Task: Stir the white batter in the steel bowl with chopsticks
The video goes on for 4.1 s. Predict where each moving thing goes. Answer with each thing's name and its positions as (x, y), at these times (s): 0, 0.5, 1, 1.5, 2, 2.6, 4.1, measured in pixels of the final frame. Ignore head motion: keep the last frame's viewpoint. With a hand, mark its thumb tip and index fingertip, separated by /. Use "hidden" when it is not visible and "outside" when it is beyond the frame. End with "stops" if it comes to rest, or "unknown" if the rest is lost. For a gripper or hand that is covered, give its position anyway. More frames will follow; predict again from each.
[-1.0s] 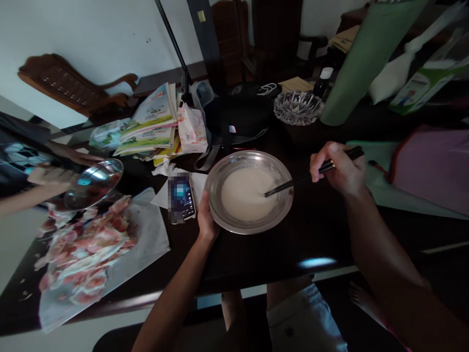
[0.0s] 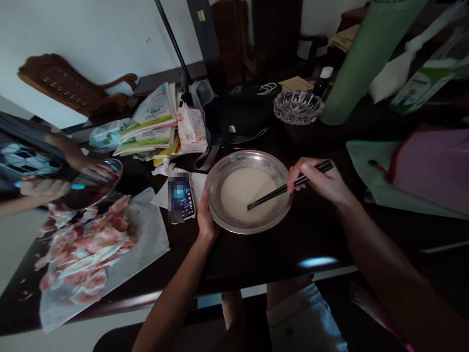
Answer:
pair of black chopsticks: (289, 186) (309, 174) (285, 176) (284, 186) (312, 174) (307, 171) (308, 177)
right hand: (299, 164)/(289, 184) (322, 147)/(308, 170) (294, 165)/(283, 180) (294, 168)/(285, 185) (323, 148)/(311, 171) (316, 148)/(303, 169) (320, 149)/(307, 173)

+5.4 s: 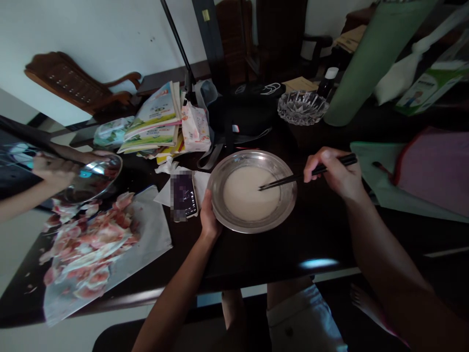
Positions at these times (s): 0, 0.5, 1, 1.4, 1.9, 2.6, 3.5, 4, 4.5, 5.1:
pair of black chopsticks: (308, 174) (287, 179) (286, 186) (309, 173) (283, 179) (280, 183) (283, 178) (299, 185) (311, 171) (290, 174)
right hand: (318, 153)/(306, 174) (297, 167)/(286, 182) (298, 169)/(288, 187) (319, 151)/(306, 171) (291, 170)/(281, 183) (287, 175)/(278, 189) (291, 170)/(282, 183) (309, 162)/(300, 182) (321, 148)/(309, 169) (299, 163)/(289, 179)

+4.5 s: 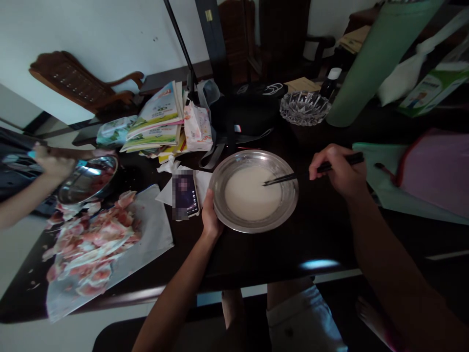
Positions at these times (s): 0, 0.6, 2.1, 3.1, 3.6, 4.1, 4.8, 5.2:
pair of black chopsticks: (314, 171) (292, 174) (312, 177) (286, 178) (282, 187) (303, 185) (310, 181) (280, 180)
right hand: (324, 148)/(311, 169) (301, 163)/(291, 179) (322, 152)/(310, 174) (297, 168)/(286, 182) (293, 175)/(283, 189) (316, 160)/(305, 184) (323, 154)/(309, 177) (288, 174)/(278, 187)

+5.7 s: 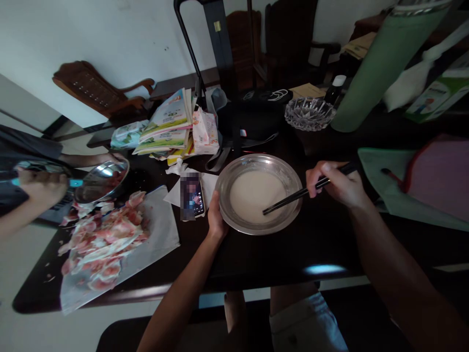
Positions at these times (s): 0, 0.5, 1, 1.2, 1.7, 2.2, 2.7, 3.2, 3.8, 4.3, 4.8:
pair of black chopsticks: (309, 189) (303, 177) (292, 192) (285, 184) (312, 188) (288, 182) (305, 190) (304, 178) (284, 186) (300, 192) (321, 175)
right hand: (320, 165)/(309, 187) (313, 163)/(300, 179) (304, 177)/(293, 192) (294, 180)/(284, 191) (329, 164)/(314, 181) (297, 175)/(289, 181) (315, 168)/(305, 186) (309, 166)/(300, 181) (291, 181)/(285, 194) (306, 173)/(300, 190) (330, 153)/(319, 172)

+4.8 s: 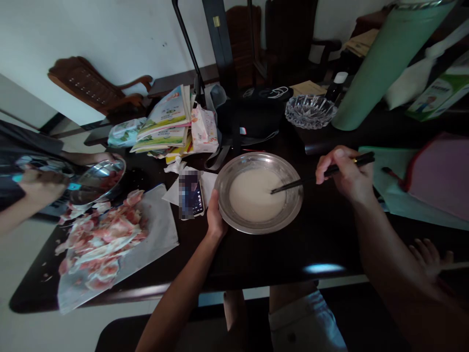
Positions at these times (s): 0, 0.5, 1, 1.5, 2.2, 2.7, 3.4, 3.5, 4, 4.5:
pair of black chopsticks: (322, 174) (285, 183) (299, 190) (320, 174) (313, 174) (287, 191) (307, 189) (295, 191) (322, 179) (289, 183)
right hand: (332, 151)/(320, 171) (290, 179)/(281, 189) (306, 172)/(298, 189) (329, 152)/(316, 172) (321, 156)/(308, 174) (296, 182)/(286, 192) (317, 167)/(307, 189) (303, 177)/(294, 196) (332, 156)/(321, 177) (296, 177)/(286, 189)

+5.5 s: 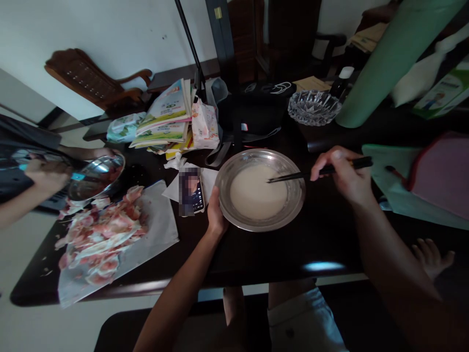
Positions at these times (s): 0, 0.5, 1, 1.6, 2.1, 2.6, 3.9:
pair of black chopsticks: (320, 171) (286, 185) (322, 182) (331, 172) (287, 183) (320, 184) (312, 172)
right hand: (329, 152)/(315, 171) (292, 181)/(284, 192) (332, 158)/(319, 180) (342, 150)/(322, 168) (294, 179)/(283, 190) (332, 159)/(317, 181) (321, 157)/(306, 171)

